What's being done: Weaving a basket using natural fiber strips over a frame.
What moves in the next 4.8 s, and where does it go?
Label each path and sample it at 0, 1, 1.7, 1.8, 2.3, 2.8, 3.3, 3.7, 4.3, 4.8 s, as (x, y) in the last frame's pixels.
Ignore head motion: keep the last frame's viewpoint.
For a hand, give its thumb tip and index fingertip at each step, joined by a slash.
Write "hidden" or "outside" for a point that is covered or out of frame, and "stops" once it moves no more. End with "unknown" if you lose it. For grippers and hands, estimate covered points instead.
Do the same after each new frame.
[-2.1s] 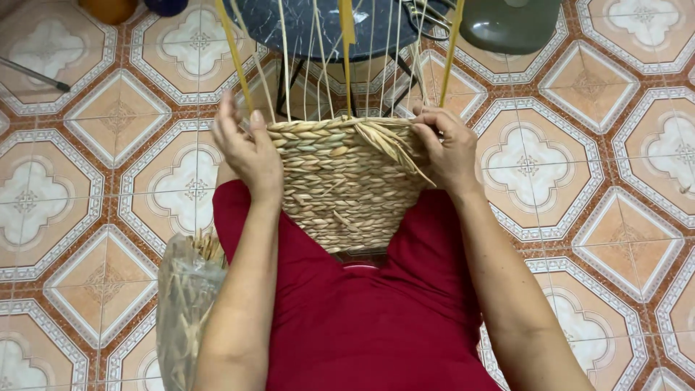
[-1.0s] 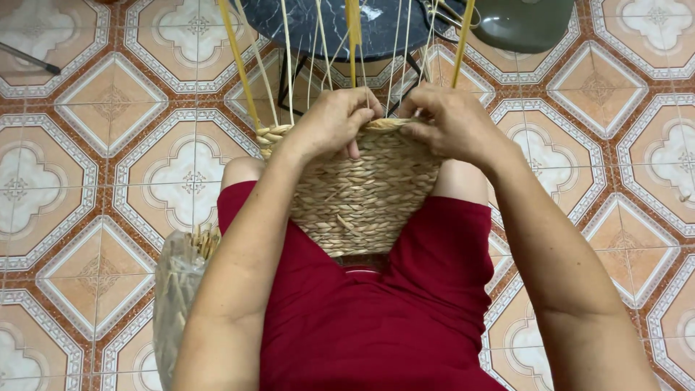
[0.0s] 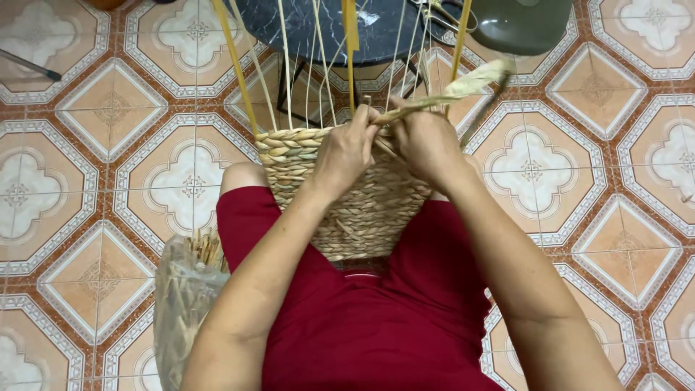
left hand: (375, 123)/(372, 121) (377, 107)/(377, 100) (392, 117)/(396, 116) (400, 126)/(400, 123) (384, 121)/(384, 120) (398, 120)/(398, 118) (388, 119)/(383, 111) (414, 124)/(410, 122) (398, 116)/(399, 112) (420, 114)/(425, 107)
right hand: (394, 119)/(389, 111) (471, 129)/(481, 126) (413, 131)/(415, 121) (419, 118)/(418, 110) (406, 110)/(403, 94) (434, 117)/(432, 99) (432, 130)/(438, 121) (436, 122)/(438, 114) (485, 73)/(479, 76) (453, 133)/(452, 121)

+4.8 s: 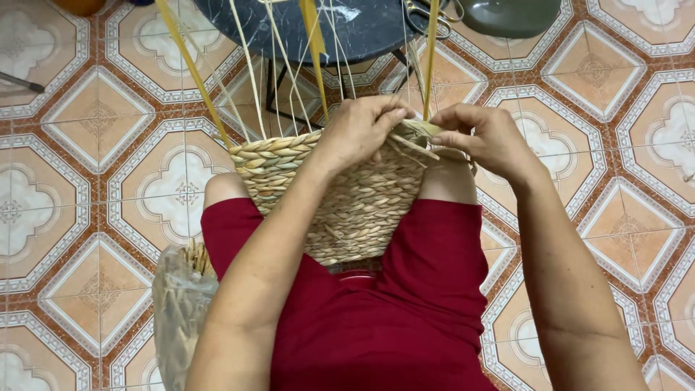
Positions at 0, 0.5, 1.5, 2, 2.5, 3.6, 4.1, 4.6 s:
left hand: (403, 115)/(409, 108) (392, 116)/(386, 105) (397, 120)/(396, 110) (408, 116)/(413, 114) (372, 119)/(377, 94) (240, 186)/(248, 171) (162, 218)/(163, 208) (214, 247)/(216, 243)
right hand: (440, 132)/(438, 119) (416, 148)/(438, 115) (429, 80)/(425, 77) (431, 117)/(441, 100) (431, 122)/(438, 119) (443, 141)/(448, 140) (435, 135)/(439, 133) (433, 135)/(437, 132)

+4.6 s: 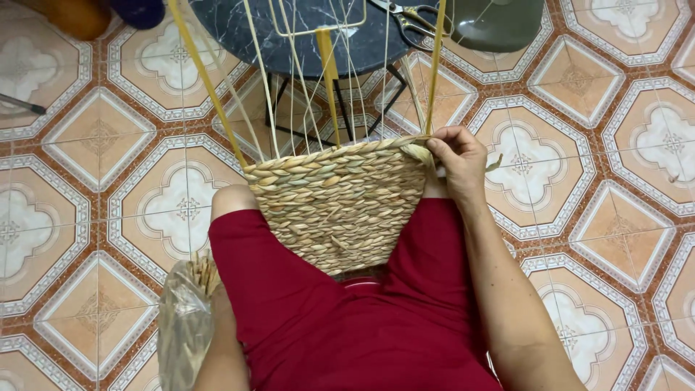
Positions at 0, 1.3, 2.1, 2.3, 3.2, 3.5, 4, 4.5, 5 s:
woven basket on frame: (339, 195) (339, 196) (334, 197) (333, 198) (329, 196) (356, 208) (343, 197) (330, 193) (327, 195)
long dried fiber strip: hidden (297, 216) (574, 150) (579, 191) (531, 153) (444, 159) (509, 202) (453, 168) (459, 173)
left hand: (216, 260)/(217, 255) (432, 141)/(420, 130) (416, 140)/(411, 133) (413, 143)/(407, 134) (413, 132)/(405, 127) (415, 131)/(413, 122) (426, 144)/(418, 139) (410, 133)/(412, 139) (402, 111)/(404, 103)

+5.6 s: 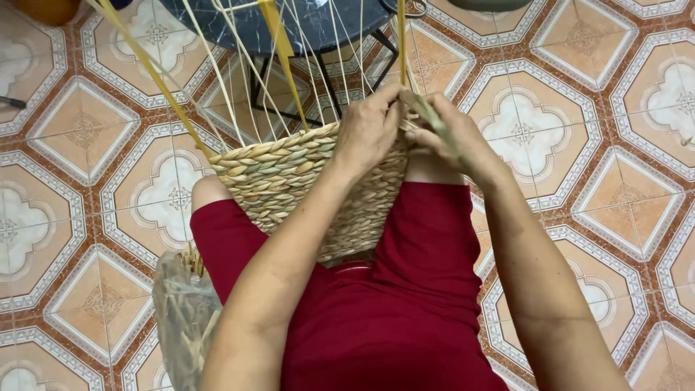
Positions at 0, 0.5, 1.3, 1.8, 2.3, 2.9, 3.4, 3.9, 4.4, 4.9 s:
woven basket on frame: (309, 176) (309, 181) (306, 183) (317, 186) (311, 182) (303, 180) (331, 201) (300, 182) (324, 189) (294, 194)
long dried fiber strip: (418, 130) (493, 94) (358, 58) (371, 85) (343, 150) (350, 251) (349, 255) (312, 280) (292, 194) (345, 232)
left hand: (403, 101)/(408, 103) (408, 104)/(403, 111) (391, 82)/(382, 89) (393, 139)/(375, 131) (367, 190)/(376, 200) (387, 100)/(386, 90) (361, 131)/(339, 91) (386, 159)/(370, 127) (340, 97)/(356, 108) (350, 124)/(366, 100)
right hand: (416, 130)/(424, 114) (410, 117)/(407, 110) (408, 120)/(396, 93) (411, 131)/(414, 106) (401, 117)/(393, 103) (402, 99)/(399, 93) (386, 110)/(379, 103) (398, 97)/(395, 91) (375, 112)/(377, 105) (374, 112)/(373, 107)

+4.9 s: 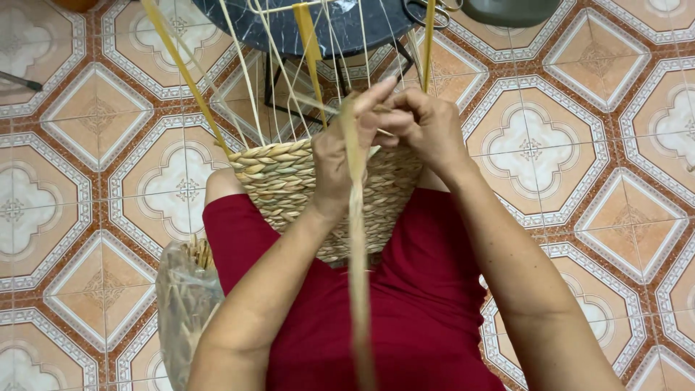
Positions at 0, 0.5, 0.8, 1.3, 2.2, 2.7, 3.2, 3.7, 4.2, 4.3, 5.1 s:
woven basket on frame: (309, 187) (348, 192) (341, 184) (337, 184) (351, 190) (341, 198) (343, 198) (343, 192) (339, 183) (340, 185) (332, 182)
long dried fiber strip: (357, 228) (204, 176) (212, 177) (201, 164) (260, 208) (261, 109) (208, 84) (235, 197) (225, 201) (235, 200) (315, 164)
left hand: (375, 120)/(392, 98) (361, 140)/(352, 115) (346, 145)/(354, 121) (367, 102)/(374, 95) (349, 138)/(345, 129) (354, 119)/(350, 120) (350, 126)/(351, 99) (336, 154)/(338, 119) (338, 117)/(334, 110) (343, 106)/(347, 106) (308, 134)/(298, 128)
right hand: (393, 111)/(392, 105) (398, 100)/(398, 95) (421, 93)/(414, 92) (386, 106)/(386, 99) (385, 97)/(385, 93) (367, 114)/(368, 107) (363, 113)/(355, 107) (368, 97)/(368, 95) (349, 111)/(350, 104) (357, 108)/(357, 101) (346, 112)/(344, 107)

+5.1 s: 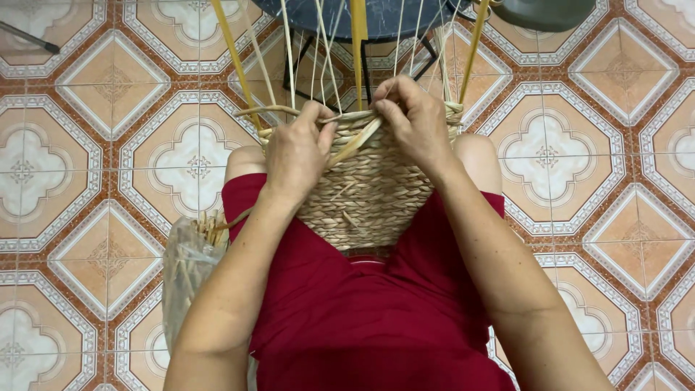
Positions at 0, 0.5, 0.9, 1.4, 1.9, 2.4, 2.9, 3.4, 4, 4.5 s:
long dried fiber strip: (342, 154) (258, 165) (275, 93) (355, 44) (300, 88) (224, 152) (203, 152) (344, 135) (330, 149) (292, 185)
left hand: (339, 122)/(329, 115) (358, 120)/(347, 108) (362, 121)/(356, 101) (354, 79)/(343, 45) (290, 127)/(291, 123) (256, 176)/(251, 181) (326, 123)/(328, 113) (346, 109)/(344, 89) (320, 129)/(307, 101) (192, 142)/(191, 131)
right hand: (379, 104)/(378, 98) (371, 112)/(369, 94) (374, 103)/(379, 95) (365, 98)/(369, 100) (379, 105)/(371, 84) (374, 104)/(369, 80) (350, 125)/(344, 100) (364, 112)/(363, 107) (347, 115)/(339, 105) (346, 109)/(350, 105)

